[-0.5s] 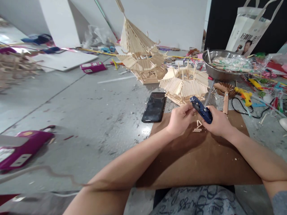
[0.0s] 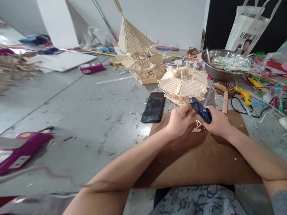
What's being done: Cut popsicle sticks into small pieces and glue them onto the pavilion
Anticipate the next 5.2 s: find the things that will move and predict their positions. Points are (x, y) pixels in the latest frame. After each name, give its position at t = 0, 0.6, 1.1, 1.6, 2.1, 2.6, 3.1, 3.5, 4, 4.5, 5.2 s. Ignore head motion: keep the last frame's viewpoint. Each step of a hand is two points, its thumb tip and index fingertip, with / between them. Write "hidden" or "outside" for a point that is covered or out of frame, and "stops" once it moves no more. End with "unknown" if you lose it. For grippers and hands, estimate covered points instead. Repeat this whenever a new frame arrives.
blue pipe cutter: (201, 110) (201, 111) (214, 99) (219, 97) (221, 108) (225, 102) stops
small cut wooden stick piece: (191, 108) (191, 109) (186, 100) (175, 96) (176, 96) (178, 94) (178, 92) stops
left hand: (194, 111)/(196, 114) (194, 111)/(194, 116) (185, 101)/(185, 106) (171, 97)/(171, 101) (173, 97)/(173, 103) (176, 97)/(172, 104) (177, 93)/(173, 98) (175, 93)/(177, 93) stops
right hand: (202, 120)/(204, 113) (203, 121)/(205, 114) (211, 110)/(213, 106) (219, 105)/(226, 96) (215, 106)/(224, 96) (182, 94)/(176, 93) (176, 93)/(174, 94) (177, 93)/(175, 92) (193, 89)/(188, 89) (191, 91)/(187, 92) (204, 85)/(199, 85)

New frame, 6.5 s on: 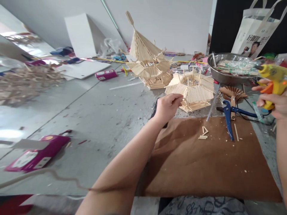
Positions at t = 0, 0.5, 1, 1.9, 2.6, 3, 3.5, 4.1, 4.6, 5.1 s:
yellow hot glue gun: (274, 76) (211, 94) (210, 98) (209, 98) (212, 95) stops
left hand: (180, 99)/(183, 99) (179, 95)/(180, 96) (180, 93)/(178, 96) (181, 93)/(180, 95) (181, 98)/(185, 98) stops
right hand: (258, 96)/(259, 87) (210, 105)/(209, 103) (207, 107)/(208, 108) (207, 107)/(213, 115) (209, 104)/(212, 109) (209, 103)/(211, 108) (209, 104)/(210, 107) (209, 105)/(210, 107) (209, 104)/(210, 106) (209, 105)/(210, 104)

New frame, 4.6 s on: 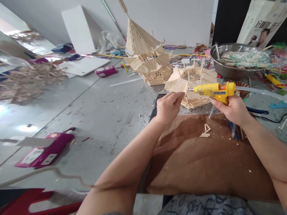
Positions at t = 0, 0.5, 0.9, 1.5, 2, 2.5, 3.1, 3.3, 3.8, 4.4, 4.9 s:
right hand: (212, 101)/(213, 103) (212, 101)/(213, 100) (211, 102)/(211, 96) stops

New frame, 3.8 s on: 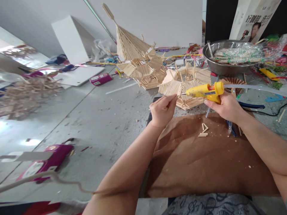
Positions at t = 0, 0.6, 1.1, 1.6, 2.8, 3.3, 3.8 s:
yellow hot glue gun: (207, 92) (207, 92) (207, 92) (207, 92) (218, 84) (236, 74) (256, 65)
left hand: (176, 98)/(177, 97) (176, 98)/(177, 99) (176, 98)/(178, 98) (176, 98)/(178, 98) (180, 102)/(177, 109) (183, 101)/(182, 101) (185, 100)/(185, 101)
right hand: (205, 102)/(205, 95) (205, 102)/(205, 95) (204, 102)/(205, 96) (205, 102)/(205, 96) (213, 95)/(212, 93) (225, 86)/(224, 88) (238, 76)/(237, 83)

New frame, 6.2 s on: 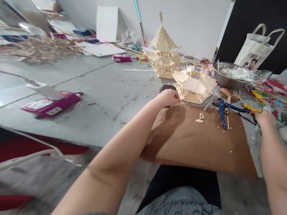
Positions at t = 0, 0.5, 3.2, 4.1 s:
blue pipe cutter: (223, 107) (223, 108) (217, 102) (221, 107)
left hand: (180, 101)/(178, 101) (198, 119)/(197, 117) (198, 103)/(197, 111) (205, 111)/(203, 118)
right hand: (255, 110)/(259, 112) (234, 110)/(233, 107) unknown

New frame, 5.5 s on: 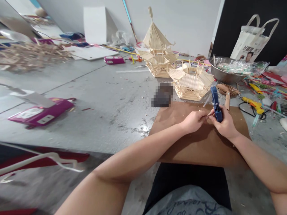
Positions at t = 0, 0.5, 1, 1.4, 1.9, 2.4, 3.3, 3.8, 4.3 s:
blue pipe cutter: (216, 104) (211, 104) (226, 100) (225, 100) (221, 97) (233, 110) (216, 114) (219, 113) (215, 107)
short wooden stick piece: (208, 116) (200, 104) (201, 105) (204, 108) (208, 113) (209, 115) (210, 118) (210, 117) (205, 107)
left hand: (208, 117)/(208, 122) (203, 105)/(201, 111) (201, 104)/(203, 106) (207, 112)/(204, 115) (210, 115)/(207, 118) (216, 133)/(217, 134) (214, 121)/(210, 126) (210, 117)/(211, 123) (208, 110)/(207, 112)
right hand: (209, 117)/(213, 110) (211, 116)/(213, 104) (221, 113)/(215, 105) (225, 112)/(213, 104) (218, 107)/(218, 106) (216, 117)/(223, 100) (210, 119)/(210, 115) (212, 119)/(212, 117) (214, 116)/(216, 104)

